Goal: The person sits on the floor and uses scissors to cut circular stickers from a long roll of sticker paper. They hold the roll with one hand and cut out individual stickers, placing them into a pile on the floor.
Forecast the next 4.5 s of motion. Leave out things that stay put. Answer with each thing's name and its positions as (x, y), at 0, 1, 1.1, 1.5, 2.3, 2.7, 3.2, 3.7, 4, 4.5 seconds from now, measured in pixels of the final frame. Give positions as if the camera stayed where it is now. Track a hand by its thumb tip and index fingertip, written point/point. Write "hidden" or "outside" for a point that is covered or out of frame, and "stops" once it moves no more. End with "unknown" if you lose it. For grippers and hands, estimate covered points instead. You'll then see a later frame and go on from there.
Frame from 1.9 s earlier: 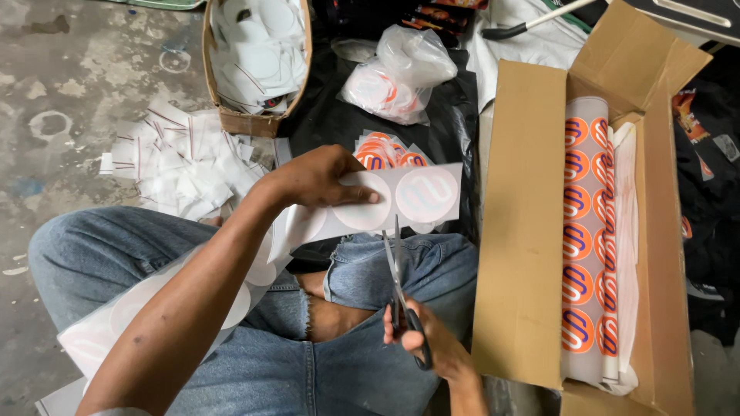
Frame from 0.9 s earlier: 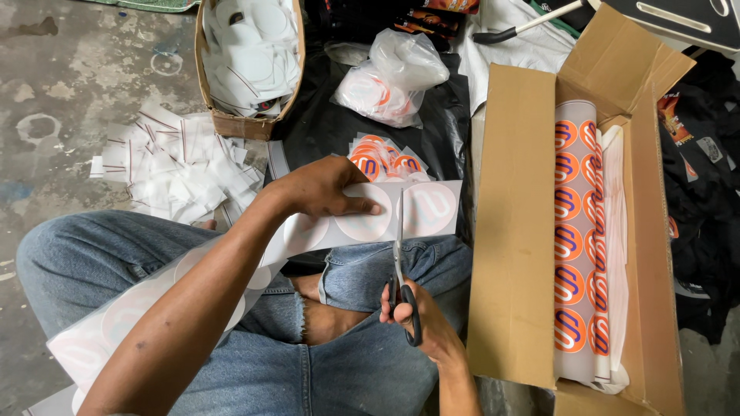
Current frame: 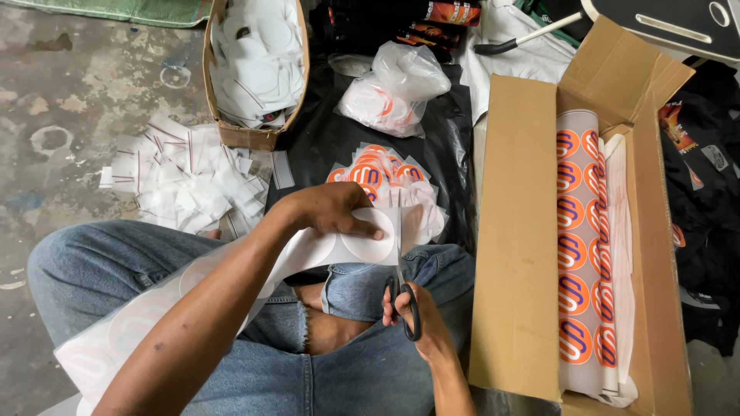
black-handled scissors: (399, 266) (487, 254) (482, 253) (466, 254) (404, 320) (396, 284) stops
short translucent sticker strip: (330, 243) (358, 273) (355, 277) (354, 281) (368, 216) (375, 236) stops
left hand: (382, 238)/(353, 228) (345, 277)/(335, 266) (340, 286)/(333, 264) (348, 278)/(343, 263) (366, 210)/(330, 210) (376, 227)/(342, 220) stops
right hand: (402, 296)/(384, 306) (424, 277)/(443, 281) (421, 279)/(439, 281) (413, 283)/(429, 282) (408, 368)/(387, 349) (405, 331)/(377, 321) (400, 332)/(378, 321) (399, 332)/(377, 326) (398, 330)/(377, 324) (396, 322)/(378, 328)

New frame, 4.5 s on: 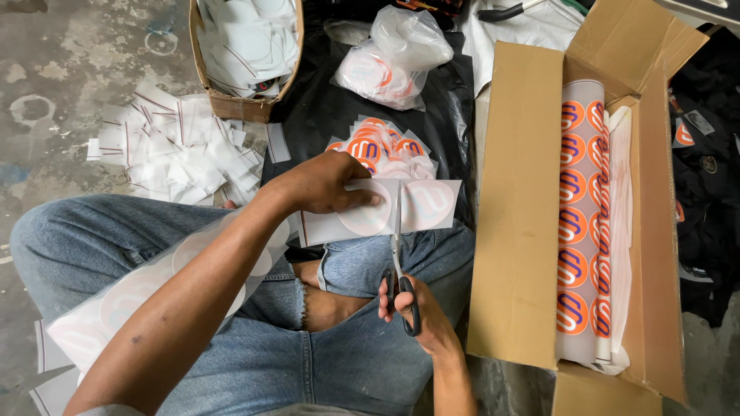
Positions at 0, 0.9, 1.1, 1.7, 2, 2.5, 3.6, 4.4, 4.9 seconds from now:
black-handled scissors: (397, 258) (391, 252) (396, 244) (419, 207) (455, 208) (471, 238) (393, 241) (397, 223) (384, 195)
short translucent sticker strip: (379, 210) (378, 215) (353, 208) (357, 196) (361, 224) (389, 164) (391, 185) (387, 188) (373, 170)
left hand: (379, 202)/(344, 192) (378, 212)/(350, 210) (382, 205)/(353, 197) (378, 186)/(373, 187) (388, 205)/(385, 191) (353, 165)/(339, 185) (382, 190)/(372, 205) (390, 198)/(370, 202) (378, 171)/(359, 170)
right hand: (397, 291)/(379, 297) (387, 285)/(375, 292) (382, 279)/(388, 291) (393, 235)/(399, 245) (403, 232)/(422, 230) (444, 264)/(428, 259) (370, 270)/(382, 291) (384, 246)/(385, 264) (368, 212)/(368, 228)

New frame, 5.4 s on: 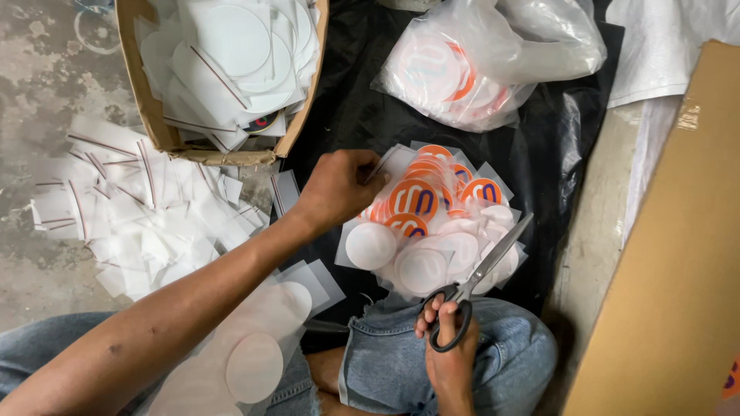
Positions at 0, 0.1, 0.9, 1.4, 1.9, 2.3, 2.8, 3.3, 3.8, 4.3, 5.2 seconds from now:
black-handled scissors: (474, 280) (472, 284) (444, 300) (435, 289) (455, 263) (448, 242) (492, 251) (628, 320) outside (620, 367) (611, 361)
long translucent sticker strip: (225, 352) (225, 352) (225, 352) (225, 352) (221, 403) (246, 387) (255, 413) outside outside outside outside
left hand: (382, 178)/(361, 185) (382, 170)/(379, 173) (152, 249)/(179, 216) (247, 352)/(252, 295) (319, 296)/(315, 297) (333, 306)/(335, 305) (314, 346)/(309, 351) outside/(334, 374) outside outside outside
right hand: (449, 299)/(433, 309) (448, 303)/(434, 312) (412, 352)/(417, 335) (409, 324)/(403, 307) (417, 312)/(410, 275) (384, 302)/(413, 274) (427, 297)/(452, 281) (510, 352)/(551, 334) outside (517, 379)/(543, 368) (527, 374)/(542, 356)

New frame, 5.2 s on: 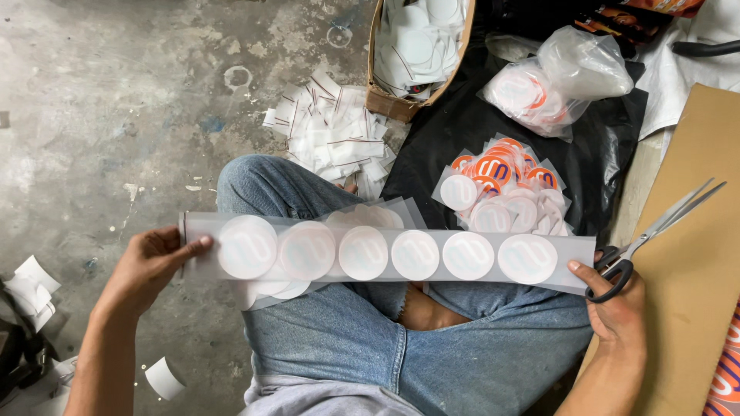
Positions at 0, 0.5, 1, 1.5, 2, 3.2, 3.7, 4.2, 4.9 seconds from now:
black-handled scissors: (635, 246) (641, 248) (637, 255) (647, 254) (635, 251) (486, 234) (486, 238) (450, 208) (571, 179)
long translucent sticker strip: (387, 254) (387, 252) (366, 250) (367, 242) (365, 239) (344, 217) (344, 218) (323, 200) (352, 223)
left hand: (206, 241)/(214, 236) (196, 230)/(205, 235) (177, 222)/(161, 213) (494, 250)/(481, 248) (483, 243)/(477, 235) (436, 177)/(429, 176) (436, 177)/(430, 173) (392, 172)/(389, 173) (451, 197)/(439, 195)
right hand: (572, 266)/(583, 257) (576, 269)/(584, 260) (564, 274)/(583, 273) (565, 272)/(592, 272) (555, 271)/(582, 270) (487, 272)/(460, 268) (471, 263)/(466, 280) (442, 228)/(439, 247) (506, 202)/(523, 200)

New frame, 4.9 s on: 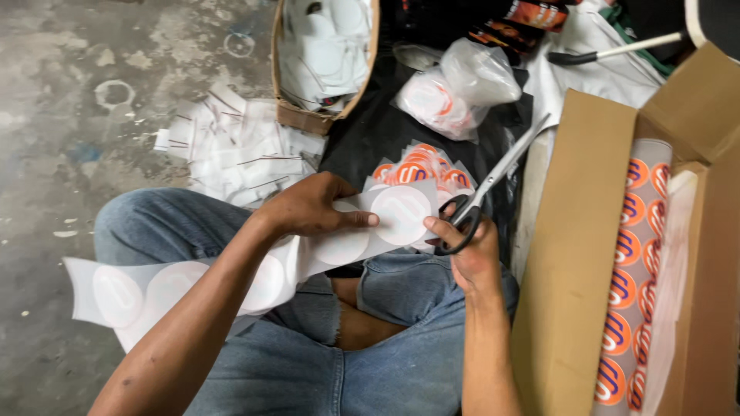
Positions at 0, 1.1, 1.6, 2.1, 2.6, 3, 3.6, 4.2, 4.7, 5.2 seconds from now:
black-handled scissors: (481, 192) (439, 277) (444, 273) (439, 273) (476, 253) (546, 248) (543, 255) (447, 281) stops
long translucent sticker strip: (272, 263) (300, 254) (298, 255) (264, 260) (271, 256) (322, 254) (325, 246) (359, 245) (406, 236) (392, 248)
left hand: (374, 222)/(363, 218) (418, 216)/(379, 213) (421, 217)/(384, 214) (417, 222)/(379, 213) (424, 225)/(419, 221) (402, 242)/(395, 237) (401, 230)/(392, 227) (423, 232)/(392, 222) (421, 230)/(391, 220) (424, 243)/(394, 232)
right hand: (427, 218)/(442, 214) (443, 323)/(421, 318) (453, 317)/(424, 313) (435, 316)/(425, 318) (446, 280)/(449, 279) (482, 263)/(499, 262) (497, 274)/(501, 265) (454, 329)/(426, 323) (457, 327)/(427, 324) (439, 320)/(429, 323)

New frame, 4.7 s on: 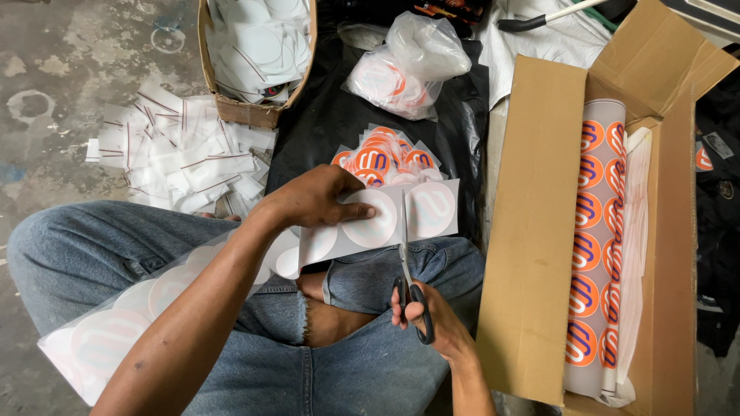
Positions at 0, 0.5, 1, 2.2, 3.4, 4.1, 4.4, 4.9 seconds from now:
black-handled scissors: (405, 261) (406, 263) (460, 241) (509, 238) (365, 223) (425, 176) (523, 207) (423, 310)
long translucent sticker strip: (358, 222) (345, 236) (345, 245) (367, 237) (258, 228) (270, 228) (367, 243) (374, 210)
left hand: (373, 214)/(341, 207) (377, 227)/(346, 220) (393, 238)/(363, 232) (364, 224)/(365, 221) (251, 225)/(250, 232) (266, 219)/(261, 223) (355, 231)/(346, 232) (372, 203)/(329, 199)
right hand: (414, 308)/(392, 309) (400, 303)/(394, 307) (416, 273)/(426, 267) (471, 266)/(469, 260) (358, 262)/(371, 272) (384, 216)/(389, 206) (459, 246)/(476, 237) (430, 365)/(406, 345)

